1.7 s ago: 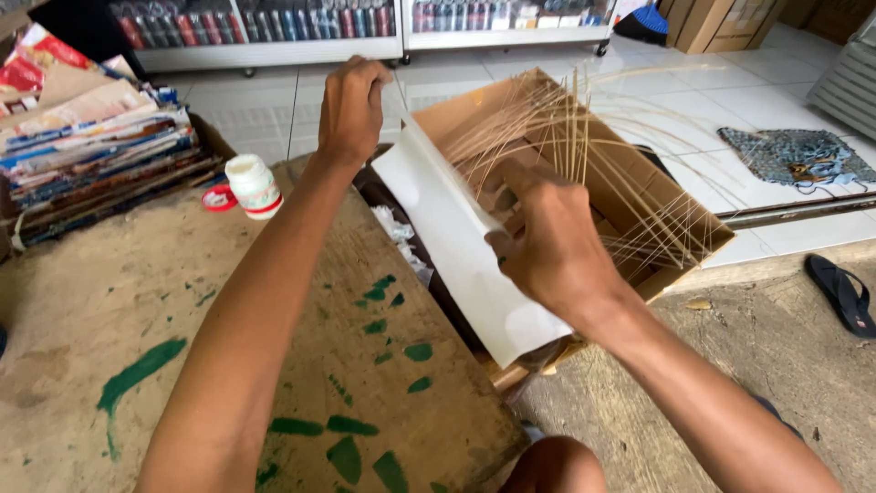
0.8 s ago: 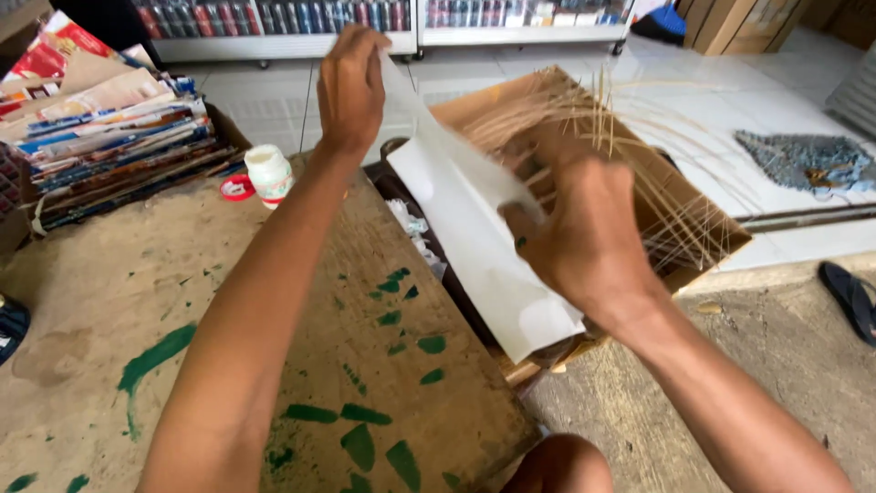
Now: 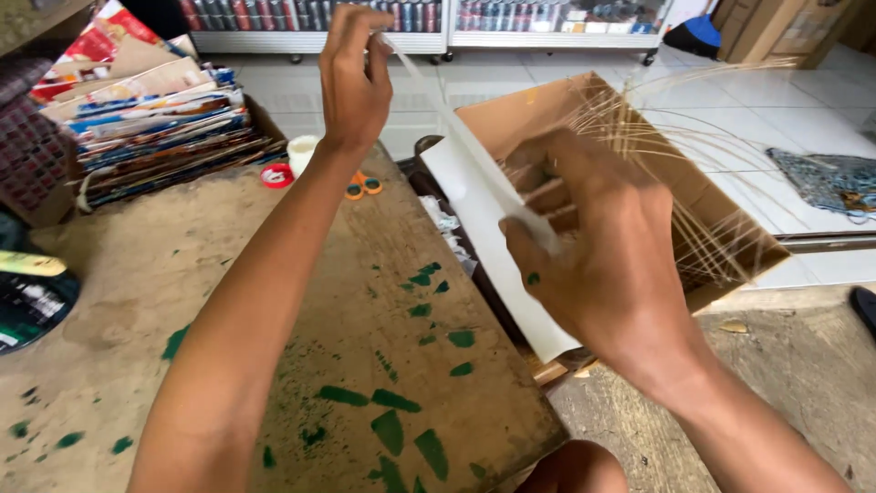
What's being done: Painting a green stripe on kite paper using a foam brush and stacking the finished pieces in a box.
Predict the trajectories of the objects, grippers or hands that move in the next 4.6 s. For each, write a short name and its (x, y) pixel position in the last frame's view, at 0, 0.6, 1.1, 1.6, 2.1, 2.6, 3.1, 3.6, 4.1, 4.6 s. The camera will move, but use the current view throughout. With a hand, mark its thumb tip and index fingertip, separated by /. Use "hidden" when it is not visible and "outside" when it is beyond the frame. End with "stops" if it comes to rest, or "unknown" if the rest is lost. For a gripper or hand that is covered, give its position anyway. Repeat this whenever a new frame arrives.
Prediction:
translucent white kite paper sheet: (489, 178) (448, 270) (412, 320) (345, 336) (333, 346) (333, 340) (330, 337) (316, 346) (308, 354) (302, 365)
left hand: (365, 36)/(389, 28) (276, 185)/(289, 182) (189, 241)/(214, 241) (162, 269)/(180, 254) (149, 281)/(172, 265) (148, 286)/(166, 263) (143, 290)/(160, 267) (136, 289)/(153, 266) (119, 293)/(136, 270) (113, 301)/(125, 281)
right hand: (520, 228)/(509, 179) (483, 429)/(386, 394) outside outside outside (160, 470)/(134, 469) (133, 453)/(116, 475) (116, 464)/outside (119, 452)/outside (103, 462)/outside

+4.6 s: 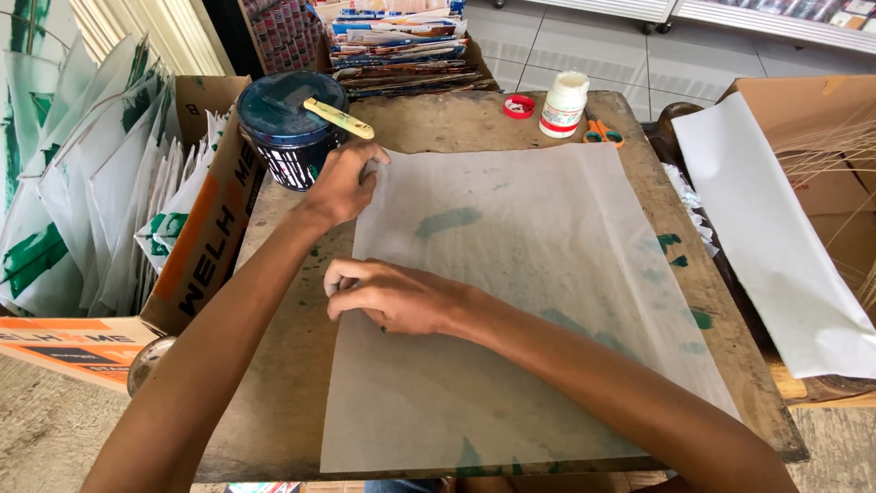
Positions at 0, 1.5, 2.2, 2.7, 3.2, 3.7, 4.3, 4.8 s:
translucent white kite paper sheet: (512, 281) (500, 282) (498, 283) (485, 292) (485, 293) (481, 291) (488, 289) (491, 286)
left hand: (373, 175)/(385, 162) (365, 180)/(377, 171) (356, 179)/(367, 173) (435, 214)/(432, 189) (465, 237)/(454, 193) (458, 233)/(439, 193) (387, 207)/(379, 184) (364, 195)/(368, 172)
right hand: (366, 293)/(327, 320) (348, 296)/(314, 322) (351, 299)/(330, 322) (474, 249)/(471, 218) (487, 251)/(503, 207) (483, 255)/(500, 211) stops

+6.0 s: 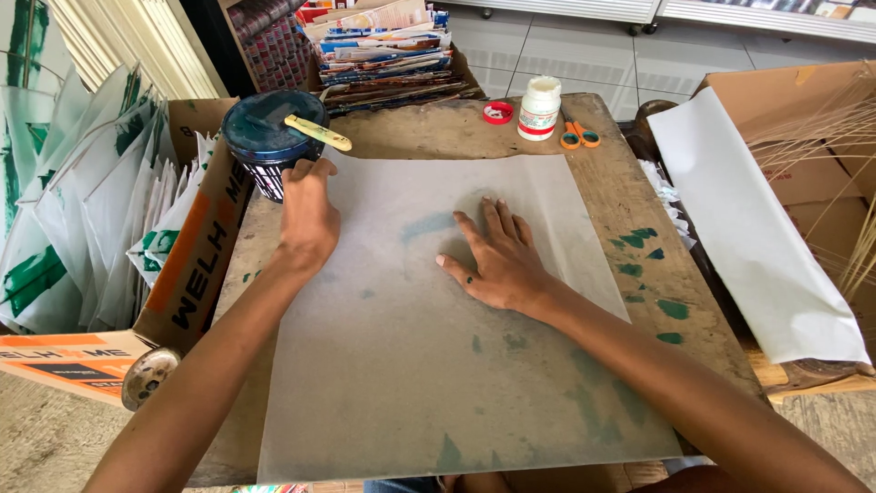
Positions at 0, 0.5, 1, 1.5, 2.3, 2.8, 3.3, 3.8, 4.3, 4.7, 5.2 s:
left hand: (315, 206)/(333, 179) (363, 218)/(369, 202) (426, 233)/(416, 198) (424, 229)/(412, 191) (412, 227)/(396, 189) (411, 230)/(397, 190) (410, 230)/(396, 191) (408, 231)/(395, 191) (405, 231)/(394, 193) (406, 229)/(393, 192) (408, 231)/(382, 190)
right hand: (443, 259)/(459, 217) (442, 260)/(459, 218) (444, 252)/(461, 211) (432, 231)/(441, 195) (442, 225)/(465, 183) (443, 229)/(459, 184) (443, 230)/(456, 188) (449, 226)/(466, 184) (471, 210)/(493, 171) (478, 204)/(504, 169) (482, 199)/(515, 162)

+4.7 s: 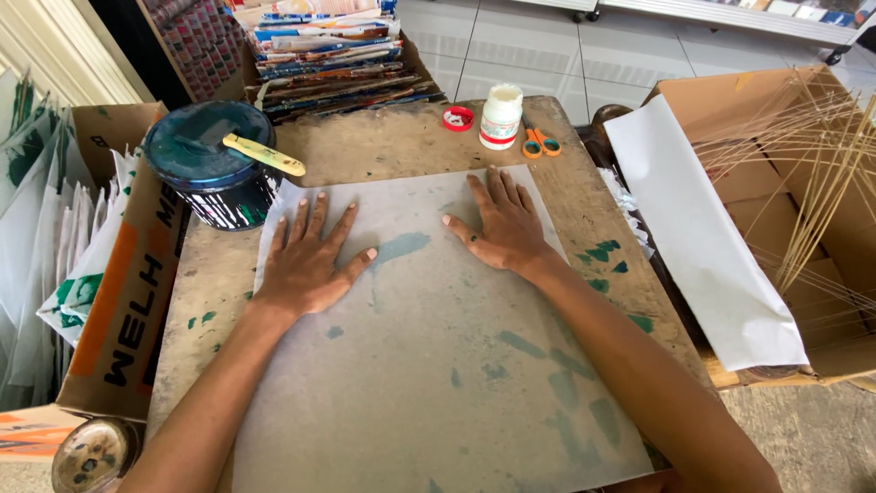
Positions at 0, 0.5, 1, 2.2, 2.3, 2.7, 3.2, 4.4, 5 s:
left hand: (372, 251)/(353, 208) (374, 252)/(342, 206) (409, 272)/(399, 221) (372, 242)/(356, 203) (371, 241)/(356, 203) (422, 240)/(419, 200) (405, 226)/(394, 188) (423, 292)/(406, 228) (422, 291)/(401, 225)
right hand: (446, 218)/(469, 178) (449, 213)/(480, 171) (414, 246)/(409, 207) (432, 226)/(450, 185) (435, 223)/(456, 182) (436, 220)/(458, 180) (436, 220)/(463, 181) (409, 253)/(401, 207) (406, 259)/(415, 209)

